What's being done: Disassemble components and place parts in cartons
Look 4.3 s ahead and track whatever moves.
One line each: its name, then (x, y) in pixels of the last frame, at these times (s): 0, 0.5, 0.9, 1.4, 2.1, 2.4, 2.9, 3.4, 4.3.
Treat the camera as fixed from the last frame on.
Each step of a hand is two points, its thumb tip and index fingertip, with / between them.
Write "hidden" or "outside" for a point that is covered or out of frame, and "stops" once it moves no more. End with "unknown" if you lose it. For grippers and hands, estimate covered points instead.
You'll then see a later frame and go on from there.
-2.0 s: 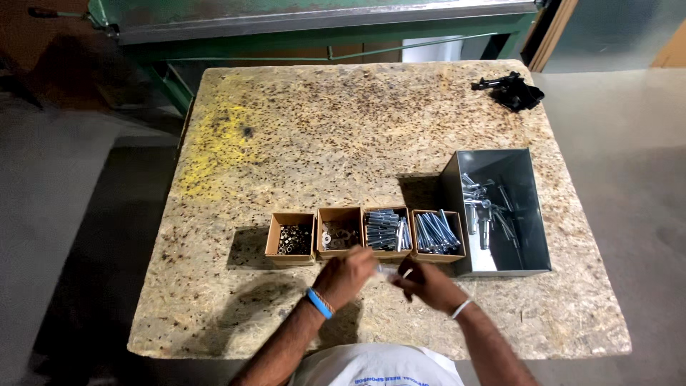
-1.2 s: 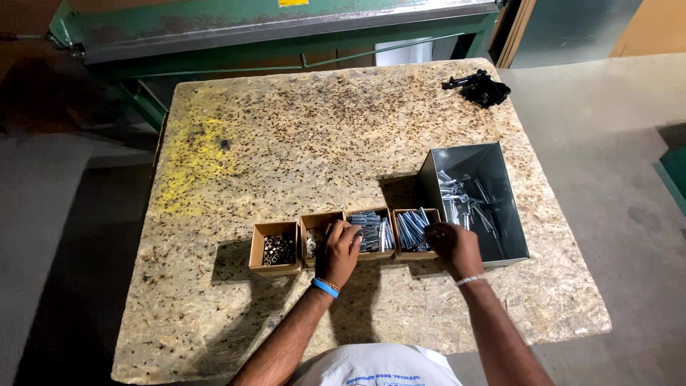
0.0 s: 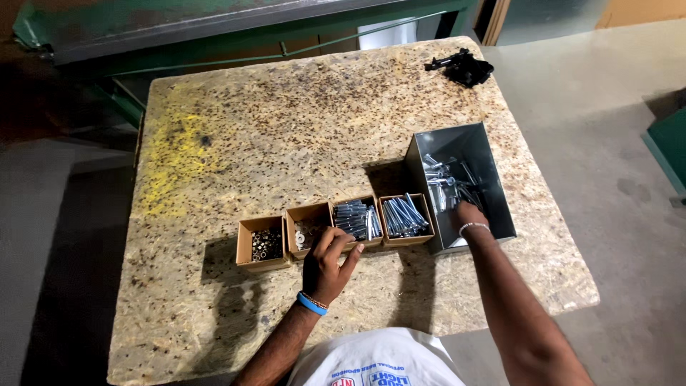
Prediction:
steel bolt with fittings: hidden (394, 227) (355, 253) (342, 256) (345, 253) (339, 250) (346, 239) (329, 231) (430, 222)
left hand: (361, 245)/(353, 244) (338, 234)/(346, 224) (342, 249)/(341, 243) (334, 250)/(329, 258) (331, 244)/(328, 258) (327, 239)/(324, 256) (278, 232)/(269, 219) (311, 236)/(307, 228) (347, 233)/(344, 226)
right hand: (450, 213)/(458, 213) (399, 221)/(389, 219) (361, 245)/(357, 258) (351, 267)/(344, 258) (343, 265)/(342, 254) (344, 258)/(337, 251) (343, 241)/(342, 239) (333, 239)/(336, 232) (425, 228)/(427, 215)

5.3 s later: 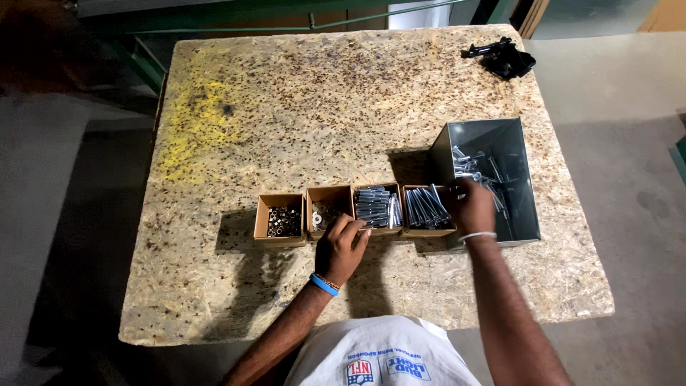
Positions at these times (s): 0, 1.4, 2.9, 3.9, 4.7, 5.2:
steel bolt with fittings: hidden (405, 238) (360, 240) (354, 224) (350, 208) (368, 243)
left hand: (367, 233)/(364, 227) (383, 233)/(384, 234) (350, 228)/(345, 247) (307, 211)/(311, 222) (299, 219)/(292, 203) (362, 243)/(357, 233)
right hand: (438, 194)/(446, 189) (415, 234)/(420, 249) (357, 250)/(361, 238) (360, 228)/(354, 223) (337, 210)/(343, 194) (363, 253)/(358, 235)

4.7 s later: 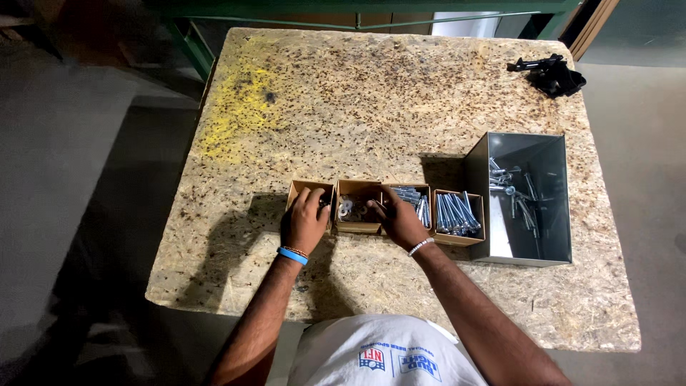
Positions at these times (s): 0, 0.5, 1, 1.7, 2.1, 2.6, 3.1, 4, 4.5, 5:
steel bolt with fittings: (377, 206) (391, 243) (419, 243) (465, 228) (480, 222) hidden hidden hidden hidden hidden
left hand: (326, 210)/(321, 193) (385, 241)/(381, 231) (399, 240)/(402, 235) (393, 206)/(394, 203) (389, 212)/(395, 206) (382, 227)/(386, 226) (385, 232)/(386, 230) (383, 231)/(384, 226) (381, 231)/(381, 225) (378, 232)/(378, 227)
right hand: (365, 206)/(372, 191) (385, 251)/(382, 233) (422, 257)/(419, 241) (455, 227)/(461, 218) (465, 223)/(471, 213) (467, 213)/(468, 203) (517, 214)/(522, 209) (477, 208)/(467, 197) (510, 210)/(514, 196) (527, 222)/(524, 225)

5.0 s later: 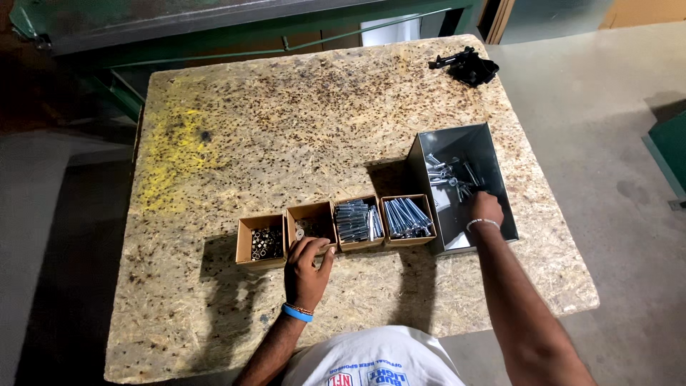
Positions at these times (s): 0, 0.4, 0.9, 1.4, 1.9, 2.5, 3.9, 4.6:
steel bolt with fittings: hidden hidden (411, 231) (379, 259) (356, 268) (340, 263) (336, 252) (338, 245)
left hand: (330, 247)/(329, 243) (331, 247)/(331, 245) (365, 245)/(371, 233) (359, 267)/(359, 264) (344, 268)/(345, 265) (327, 252)/(331, 259) (327, 241)/(323, 262) (301, 236)/(303, 256)
right hand: (475, 202)/(474, 206) (456, 190)/(462, 202) (437, 218)/(420, 222) (394, 250)/(397, 258) (351, 280)/(354, 264) (348, 260)/(350, 274) (340, 255)/(337, 264) (336, 257)/(340, 248)

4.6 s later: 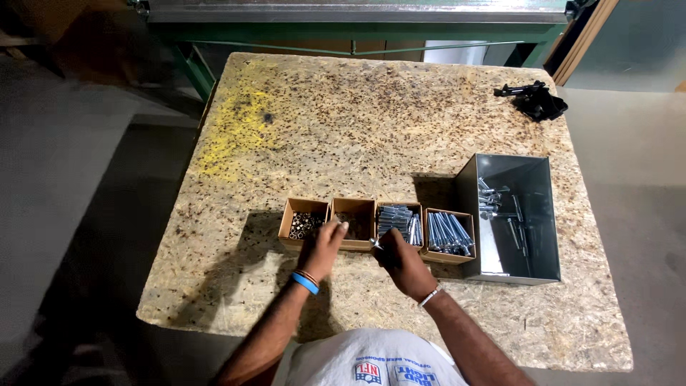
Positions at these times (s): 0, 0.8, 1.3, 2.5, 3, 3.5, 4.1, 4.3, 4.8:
steel bolt with fittings: (377, 244) (372, 229) (385, 265) (469, 236) hidden hidden hidden hidden hidden
left hand: (345, 228)/(341, 247) (328, 232)/(328, 222) (376, 276)/(388, 257) (389, 249)/(383, 236) (385, 253)/(378, 247) (391, 254)/(384, 247) (390, 256)/(383, 256) (384, 254)/(379, 256) (401, 253)/(400, 243)
right hand: (373, 255)/(379, 247) (365, 231)/(371, 228) (379, 268)/(382, 267) (459, 236)/(463, 228) (456, 227)/(459, 220) (512, 247)/(508, 242) (507, 233)/(512, 232) (512, 227)/(517, 228) (425, 245)/(420, 240)

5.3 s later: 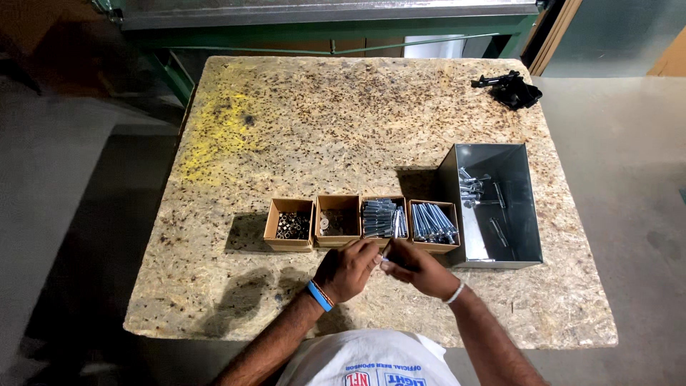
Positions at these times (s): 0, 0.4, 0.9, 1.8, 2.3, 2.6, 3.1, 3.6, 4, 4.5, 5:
steel bolt with fittings: (384, 258) (372, 257) (367, 253) (359, 225) (360, 236) (371, 241) (390, 259) (439, 241) (430, 238) (440, 232) hidden
left hand: (377, 258)/(377, 255) (368, 250)/(364, 257) (364, 249)/(360, 256) (294, 223)/(296, 216) (358, 237)/(354, 228) (355, 236)/(349, 222) (377, 263)/(380, 260) (384, 231)/(382, 225) (399, 232)/(401, 221) (373, 229)/(374, 225) (373, 227)/(369, 220)
right hand: (384, 267)/(385, 262) (374, 269)/(379, 256) (371, 256)/(371, 267) (357, 229)/(356, 232) (361, 247)/(352, 232) (372, 257)/(368, 244) (378, 263)/(381, 262) (430, 248)/(429, 229) (415, 241)/(420, 229) (429, 234)/(435, 226) (471, 222)/(479, 213)

